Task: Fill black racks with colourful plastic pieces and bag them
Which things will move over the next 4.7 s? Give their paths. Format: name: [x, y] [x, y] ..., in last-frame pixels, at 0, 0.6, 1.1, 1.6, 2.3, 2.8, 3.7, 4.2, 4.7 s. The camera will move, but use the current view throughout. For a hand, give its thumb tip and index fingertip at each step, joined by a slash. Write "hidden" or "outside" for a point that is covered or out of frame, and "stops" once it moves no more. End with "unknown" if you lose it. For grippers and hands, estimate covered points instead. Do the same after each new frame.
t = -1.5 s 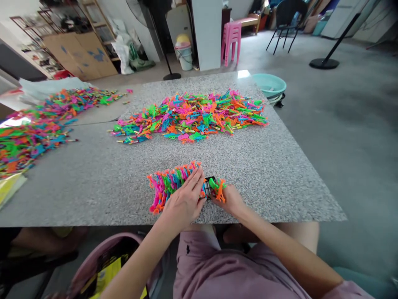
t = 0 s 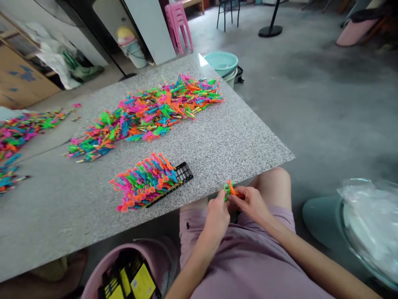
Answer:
bunch of green and orange plastic pieces: [230, 191] [228, 191] [221, 188] [202, 173] [176, 176] hidden hidden hidden hidden
green plastic piece with pink tip: hidden hidden hidden hidden hidden hidden hidden [190, 129] [202, 141]
left hand: [227, 204]/[233, 199] [236, 200]/[232, 191] [228, 190]/[224, 188] [174, 182]/[176, 170] [166, 178]/[172, 169] [175, 179]/[174, 167] [175, 183]/[172, 170] stops
right hand: [228, 197]/[234, 204] [230, 191]/[236, 195] [228, 202]/[230, 187] [198, 185]/[199, 186] [184, 180]/[182, 180] unknown

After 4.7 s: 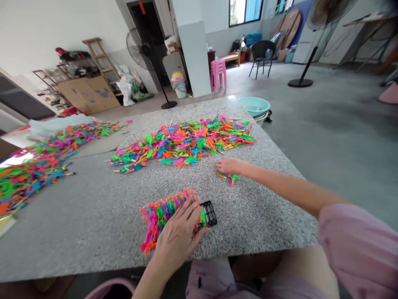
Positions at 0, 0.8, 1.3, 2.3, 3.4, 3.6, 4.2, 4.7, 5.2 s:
green plastic piece with pink tip: [233, 179] [218, 195] [204, 194] [199, 201] hidden hidden hidden hidden hidden
green plastic piece: hidden hidden hidden hidden [216, 161] [225, 164] [216, 211] [208, 215] [204, 212]
right hand: [224, 170]/[223, 175] [212, 205]/[213, 202] [205, 205]/[201, 197] [204, 205]/[198, 200] [226, 163]/[225, 164] [225, 183]/[225, 180] [213, 223]/[214, 218] [214, 221]/[212, 219] [214, 180]/[215, 171]

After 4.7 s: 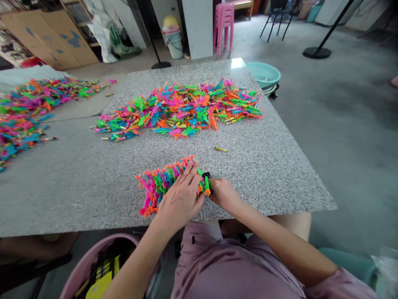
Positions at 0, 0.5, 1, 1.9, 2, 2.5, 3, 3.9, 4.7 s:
orange plastic piece: [213, 121] [213, 121] [235, 134] [235, 164] [235, 157] [209, 161] [204, 168] [202, 166] hidden
left hand: [202, 191]/[203, 182] [205, 196]/[202, 179] [204, 197]/[208, 179] [206, 193]/[207, 179] [205, 193]/[207, 179] [205, 193]/[207, 180] [204, 192]/[209, 179] [204, 199]/[209, 180] [207, 197]/[209, 179]
right hand: [211, 190]/[208, 188] [213, 152]/[214, 143] [238, 141]/[241, 138] [244, 168]/[244, 167] [233, 170]/[236, 167] [206, 171]/[204, 168] [202, 174]/[198, 169] unknown

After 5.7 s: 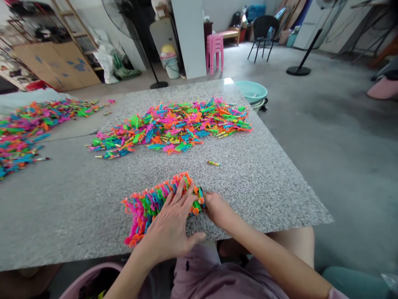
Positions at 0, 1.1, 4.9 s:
left hand: [200, 232]/[199, 199] [199, 218]/[203, 198] [334, 164]/[315, 164]
right hand: [207, 208]/[202, 205] [233, 146]/[236, 143] outside

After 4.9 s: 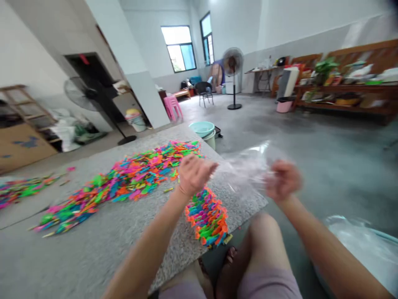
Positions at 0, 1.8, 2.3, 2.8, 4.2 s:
black rack filled with colourful pieces: [207, 216] [213, 272] [215, 269] [219, 259] hidden
clear plastic bag: [244, 170] [214, 188] [216, 195] [219, 226] outside
right hand: [257, 173]/[263, 177] [226, 217]/[228, 212] [227, 219]/[223, 217] [240, 250]/[236, 245] outside

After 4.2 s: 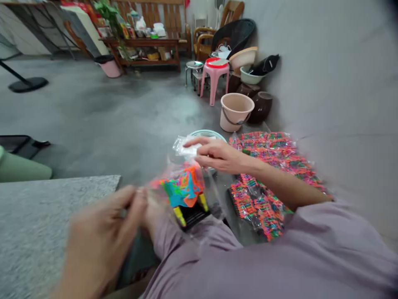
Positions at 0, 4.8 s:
right hand: [196, 159]/[204, 170] outside

